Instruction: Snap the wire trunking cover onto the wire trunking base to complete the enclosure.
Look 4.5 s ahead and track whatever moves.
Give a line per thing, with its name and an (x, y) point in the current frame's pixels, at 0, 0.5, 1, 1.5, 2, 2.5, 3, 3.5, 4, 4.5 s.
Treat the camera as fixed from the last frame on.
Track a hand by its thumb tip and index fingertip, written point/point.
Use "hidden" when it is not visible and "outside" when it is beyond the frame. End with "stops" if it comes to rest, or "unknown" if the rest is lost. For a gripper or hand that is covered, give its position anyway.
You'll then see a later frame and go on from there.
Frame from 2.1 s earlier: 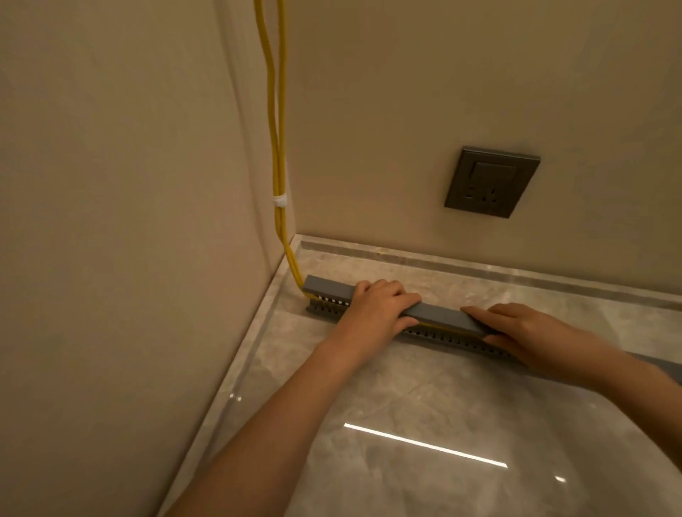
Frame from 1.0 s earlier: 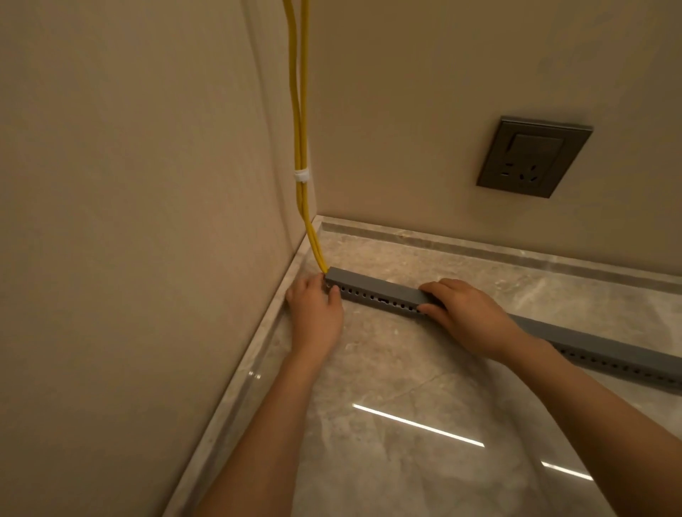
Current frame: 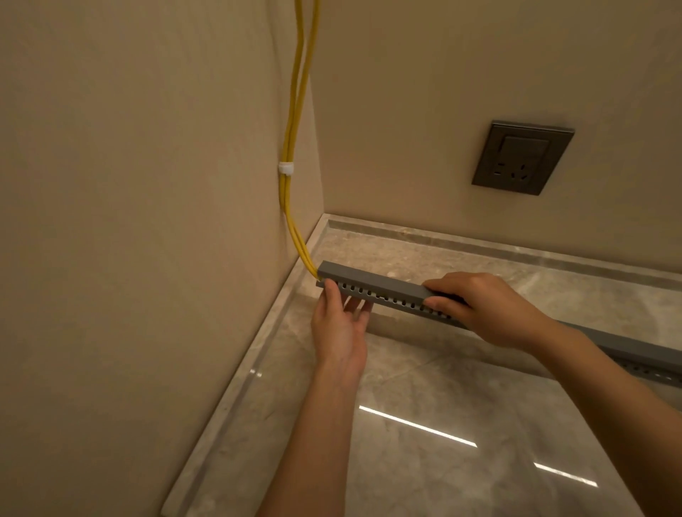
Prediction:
gray trunking cover: (448, 298) (446, 297) (526, 336) (504, 337) (499, 342) (505, 347) (438, 336) (439, 332) (438, 330) (425, 331)
gray slotted trunking base: (448, 317) (447, 319) (553, 361) (529, 361) (521, 365) (526, 369) (438, 349) (438, 346) (438, 345) (424, 342)
left hand: (331, 280)/(342, 272) (315, 276)/(334, 265) (326, 270)/(335, 274) (322, 278)/(332, 282) (310, 275)/(331, 287) (312, 278)/(325, 289) (321, 272)/(330, 279) (324, 273)/(328, 277) (281, 280)/(305, 283) (308, 276)/(304, 285)
right hand: (424, 295)/(415, 289) (421, 299)/(407, 287) (380, 271)/(404, 306) (351, 286)/(361, 288) (350, 297)/(357, 299) (353, 293)/(368, 307) (333, 283)/(355, 323) (335, 287)/(361, 332) (332, 287)/(351, 330) (351, 279)/(363, 309)

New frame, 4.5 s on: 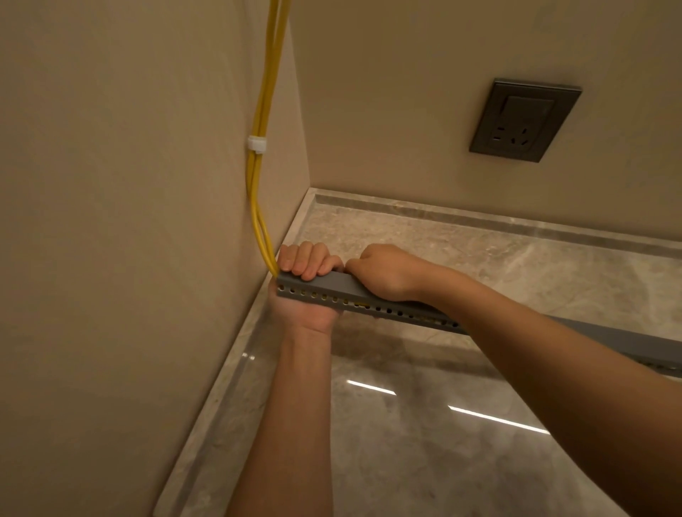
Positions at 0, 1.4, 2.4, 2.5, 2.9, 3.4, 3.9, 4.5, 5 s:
gray trunking cover: (426, 309) (427, 321) (524, 315) (533, 317) (518, 317) (442, 305) (433, 303) (430, 310) (428, 314)
gray slotted trunking base: (426, 321) (427, 329) (555, 339) (563, 341) (560, 347) (442, 322) (434, 318) (431, 324) (429, 327)
left hand: (299, 255)/(296, 266) (255, 277)/(288, 269) (254, 263)/(302, 255) (253, 265)/(306, 256) (256, 261)/(309, 261) (256, 259)/(305, 256) (249, 259)/(298, 254) (313, 270)/(324, 280) (312, 273)/(320, 283)
right hand: (345, 257)/(359, 288) (318, 272)/(354, 297) (332, 280)/(330, 266) (332, 277)/(329, 267) (338, 287)/(340, 277) (323, 250)/(343, 284) (316, 283)/(335, 310) (312, 288)/(327, 311) (310, 293)/(337, 313)

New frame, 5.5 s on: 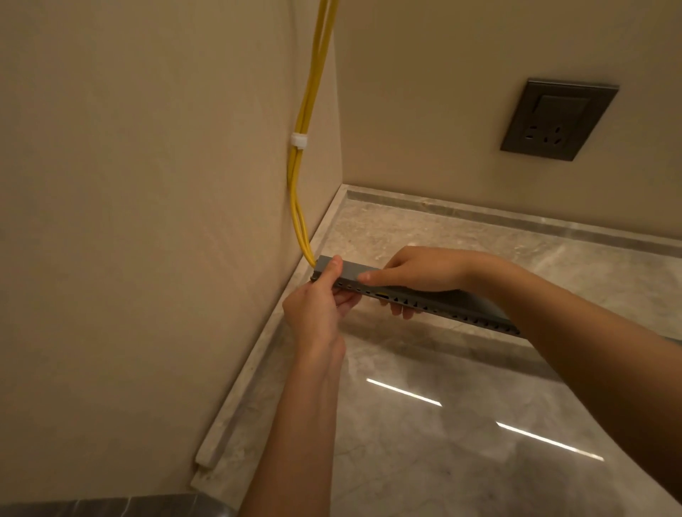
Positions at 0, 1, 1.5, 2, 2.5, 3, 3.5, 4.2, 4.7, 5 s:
gray trunking cover: (469, 304) (479, 310) (479, 312) (482, 319) (474, 314) (457, 310) (460, 319) (471, 318) (464, 322) (471, 329)
gray slotted trunking base: (469, 320) (479, 325) (479, 326) (482, 336) (474, 334) (457, 327) (460, 334) (472, 335) (465, 335) (472, 337)
left hand: (340, 259)/(342, 266) (375, 282)/(380, 290) (365, 265)/(366, 276) (367, 273)/(363, 280) (342, 268)/(352, 279) (336, 269)/(347, 281) (329, 279)/(341, 285) (333, 269)/(340, 280) (327, 270)/(342, 283) (322, 275)/(338, 278)
right hand: (357, 273)/(381, 303) (383, 295)/(388, 311) (373, 287)/(379, 308) (374, 304)/(382, 311) (364, 293)/(375, 315) (351, 294)/(356, 310) (347, 303)/(355, 308) (357, 274)/(374, 311) (355, 275)/(376, 310) (364, 291)/(386, 311)

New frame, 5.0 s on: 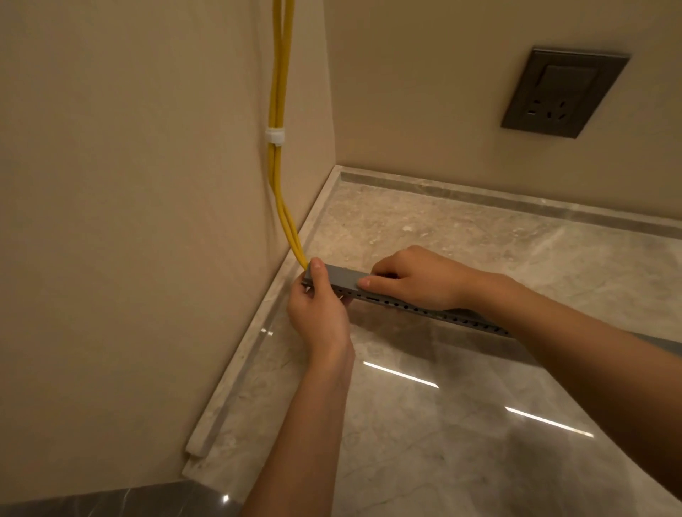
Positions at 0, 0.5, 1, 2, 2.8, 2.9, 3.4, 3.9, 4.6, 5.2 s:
gray trunking cover: (467, 314) (508, 313) (520, 320) (531, 322) (532, 319) (540, 317) (573, 321) (572, 328) (575, 322) (614, 327)
gray slotted trunking base: (467, 323) (507, 329) (519, 335) (529, 338) (531, 333) (538, 333) (571, 334) (571, 339) (571, 337) (615, 341)
left hand: (313, 260)/(330, 264) (367, 267)/(363, 272) (408, 277)/(407, 283) (426, 291)/(425, 288) (420, 283)/(417, 284) (421, 280)/(416, 282) (481, 285)/(476, 291) (463, 279)/(479, 296) (454, 276)/(458, 294) (543, 307)/(544, 310)
right hand: (356, 277)/(380, 297) (426, 297)/(434, 314) (429, 303)/(444, 311) (436, 307)/(438, 324) (446, 295)/(449, 320) (473, 293)/(472, 321) (498, 295)/(498, 315) (487, 302)/(498, 322) (529, 285)/(530, 317) (552, 300)/(546, 321)

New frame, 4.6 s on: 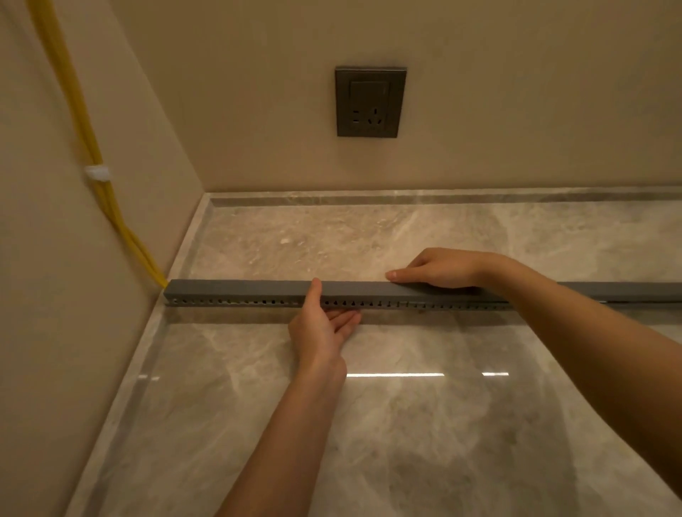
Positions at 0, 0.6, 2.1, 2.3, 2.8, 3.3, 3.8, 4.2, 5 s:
gray trunking cover: (424, 291) (454, 287) (466, 294) (464, 294) (465, 294) (467, 295) (472, 300) (474, 302) (479, 311)
gray slotted trunking base: (424, 305) (457, 298) (468, 308) (466, 308) (466, 307) (468, 308) (473, 314) (475, 316) (481, 325)
left hand: (322, 278)/(329, 293) (398, 286)/(403, 288) (430, 304)/(432, 304) (425, 303)/(428, 307) (431, 304)/(427, 303) (435, 306)/(428, 305) (442, 311)/(420, 306) (446, 310)/(426, 311) (424, 300)/(424, 304)
right hand: (383, 269)/(399, 296) (404, 277)/(409, 296) (439, 288)/(436, 315) (436, 289)/(429, 315) (435, 288)/(427, 313) (429, 290)/(422, 315) (427, 290)/(424, 318) (426, 293)/(432, 322) (449, 319)/(447, 334)

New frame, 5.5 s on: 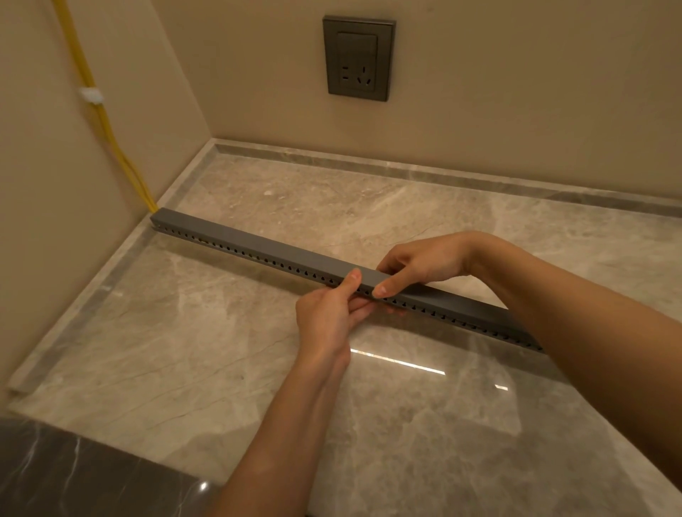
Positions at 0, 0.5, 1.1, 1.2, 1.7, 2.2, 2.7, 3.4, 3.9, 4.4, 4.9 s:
gray trunking cover: (413, 292) (416, 289) (413, 286) (413, 288) (415, 288) (415, 293) (417, 296) (420, 292) (422, 287) (428, 272) (415, 266)
gray slotted trunking base: (411, 306) (414, 304) (411, 300) (411, 301) (413, 303) (413, 306) (415, 309) (417, 302) (419, 300) (424, 287) (414, 280)
left hand: (359, 273)/(365, 278) (359, 266)/(368, 275) (337, 271)/(357, 276) (337, 273)/(357, 277) (351, 263)/(361, 273) (368, 270)/(372, 275) (370, 271)/(372, 279) (356, 259)/(355, 265) (359, 260)/(357, 266) (362, 242)/(355, 256) (361, 236)/(356, 256)
right hand: (369, 289)/(377, 304) (374, 286)/(380, 307) (381, 281)/(380, 301) (380, 285)/(377, 301) (379, 287)/(378, 305) (375, 293)/(379, 300) (378, 296)/(380, 301) (368, 249)/(377, 267) (379, 268)/(382, 264) (406, 252)/(413, 284) (409, 278)/(418, 255)

